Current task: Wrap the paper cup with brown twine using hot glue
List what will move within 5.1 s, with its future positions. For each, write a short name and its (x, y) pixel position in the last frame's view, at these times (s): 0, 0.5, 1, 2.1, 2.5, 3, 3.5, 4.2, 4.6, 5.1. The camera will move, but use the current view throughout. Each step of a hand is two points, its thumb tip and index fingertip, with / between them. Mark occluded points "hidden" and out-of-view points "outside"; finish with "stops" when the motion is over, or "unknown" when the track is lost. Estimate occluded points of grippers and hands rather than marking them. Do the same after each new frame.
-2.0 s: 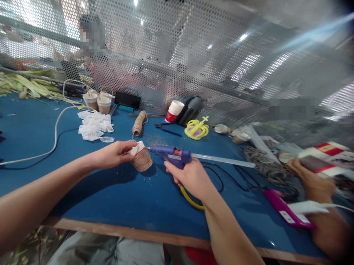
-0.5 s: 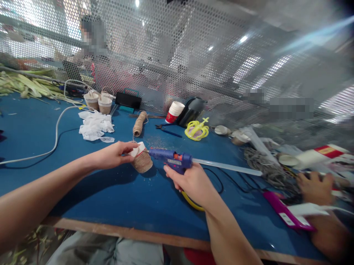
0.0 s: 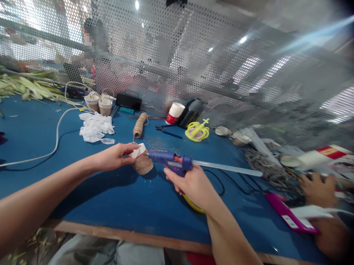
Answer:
blue hot glue gun: (174, 160) (173, 162) (169, 166) (176, 157) (176, 156) (177, 158) (177, 158) (177, 159) (171, 165) (176, 158)

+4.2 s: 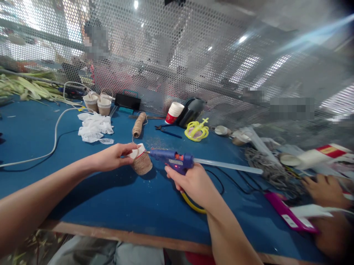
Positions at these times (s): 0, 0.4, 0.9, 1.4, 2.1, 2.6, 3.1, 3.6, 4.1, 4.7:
twine-wrapped paper cup: (142, 160) (141, 160) (141, 160) (142, 160) (142, 160) (144, 167) (147, 172) (148, 172) (149, 173) (151, 172)
blue hot glue gun: (175, 159) (170, 165) (175, 158) (176, 153) (176, 146) (181, 148) stops
left hand: (135, 160)/(144, 154) (136, 159)/(144, 152) (136, 159)/(144, 154) (136, 161)/(144, 151) (135, 160)/(143, 149) (137, 167)/(146, 164) (142, 167)/(148, 164) stops
right hand: (167, 167)/(173, 179) (161, 172)/(165, 181) (167, 166)/(172, 177) (167, 162)/(170, 172) (175, 144)/(176, 144) (133, 150)/(140, 159) (160, 146)/(164, 150) (163, 149)/(164, 153) (161, 150)/(162, 156) (160, 151)/(160, 161)

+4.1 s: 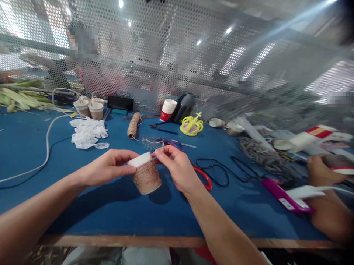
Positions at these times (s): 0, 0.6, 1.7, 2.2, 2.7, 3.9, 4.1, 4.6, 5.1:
twine-wrapped paper cup: (145, 174) (147, 173) (143, 171) (141, 170) (139, 168) (149, 169) (145, 167) (141, 160) (140, 160)
blue hot glue gun: (173, 144) (173, 144) (173, 144) (173, 144) (173, 144) (174, 144) (174, 142) (175, 144) (168, 161)
left hand: (137, 169)/(145, 164) (137, 169)/(144, 164) (143, 177)/(141, 176) (146, 176)/(143, 174) (141, 172)/(141, 172) (141, 171)/(141, 174) (139, 169)/(137, 173) (136, 163)/(135, 166) (137, 161)/(137, 164)
right hand: (155, 150)/(157, 155) (155, 151)/(156, 160) (148, 156)/(149, 161) (146, 158)/(146, 161) (143, 160)/(145, 164) (173, 144)/(174, 142) (172, 145)/(175, 141) (167, 156)/(163, 156) (162, 168)/(165, 178)

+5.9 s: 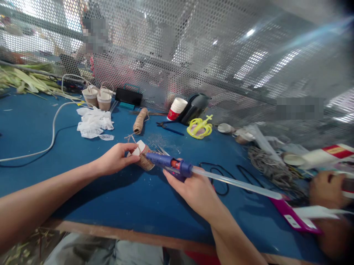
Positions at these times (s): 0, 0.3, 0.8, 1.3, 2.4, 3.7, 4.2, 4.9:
blue hot glue gun: (173, 165) (177, 162) (179, 161) (174, 167) (181, 160) stops
left hand: (140, 157)/(143, 157) (140, 158)/(142, 159) (139, 158)/(141, 157) (139, 159)/(141, 157) (138, 160)/(142, 156) (138, 160)/(144, 150) stops
right hand: (167, 169)/(165, 170) (171, 168)/(167, 169) (173, 167)/(169, 169) (168, 171)/(165, 174) (170, 167)/(180, 180) stops

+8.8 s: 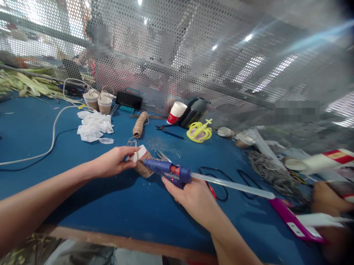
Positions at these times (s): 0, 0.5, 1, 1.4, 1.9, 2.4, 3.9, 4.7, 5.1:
twine-wrapped paper cup: (143, 162) (144, 162) (144, 162) (146, 162) (145, 166) (149, 165) (147, 171) (145, 172) (143, 174)
blue hot glue gun: (172, 171) (174, 169) (184, 150) (176, 141) (176, 149) stops
left hand: (137, 163)/(144, 156) (137, 163)/(144, 153) (136, 164)/(142, 155) (137, 165)/(141, 160) (137, 164)/(138, 162) (141, 166)/(141, 165) (145, 182)/(144, 171) (147, 179)/(144, 174) (148, 174)/(145, 175)
right hand: (164, 177)/(163, 179) (166, 176)/(165, 178) (173, 159)/(176, 166) (173, 141)/(172, 144) (132, 146)/(136, 150) (158, 144)/(160, 148) (154, 154)/(155, 160) (151, 156)/(151, 161) (148, 160)/(150, 165)

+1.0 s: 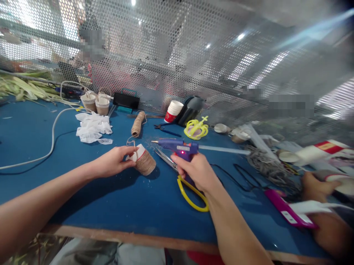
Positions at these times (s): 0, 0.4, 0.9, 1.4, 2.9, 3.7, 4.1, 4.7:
twine-wrapped paper cup: (144, 160) (145, 160) (145, 164) (148, 163) (147, 169) (145, 170) (143, 172) (156, 196)
blue hot glue gun: (181, 147) (174, 139) (174, 147) (174, 147) (174, 147) (174, 147) (174, 147) hidden
left hand: (136, 163)/(141, 154) (137, 163)/(140, 159) (136, 163)/(138, 161) (140, 164)/(140, 163) (145, 179)/(144, 169) (146, 176)/(144, 172) (148, 171)/(144, 172) (145, 195)/(144, 195)
right hand: (171, 156)/(175, 162) (171, 140)/(170, 142) (131, 145)/(135, 149) (156, 142)/(158, 146) (153, 152)/(154, 157) (149, 154)/(150, 159) (147, 158)/(149, 163) (146, 156)/(146, 158)

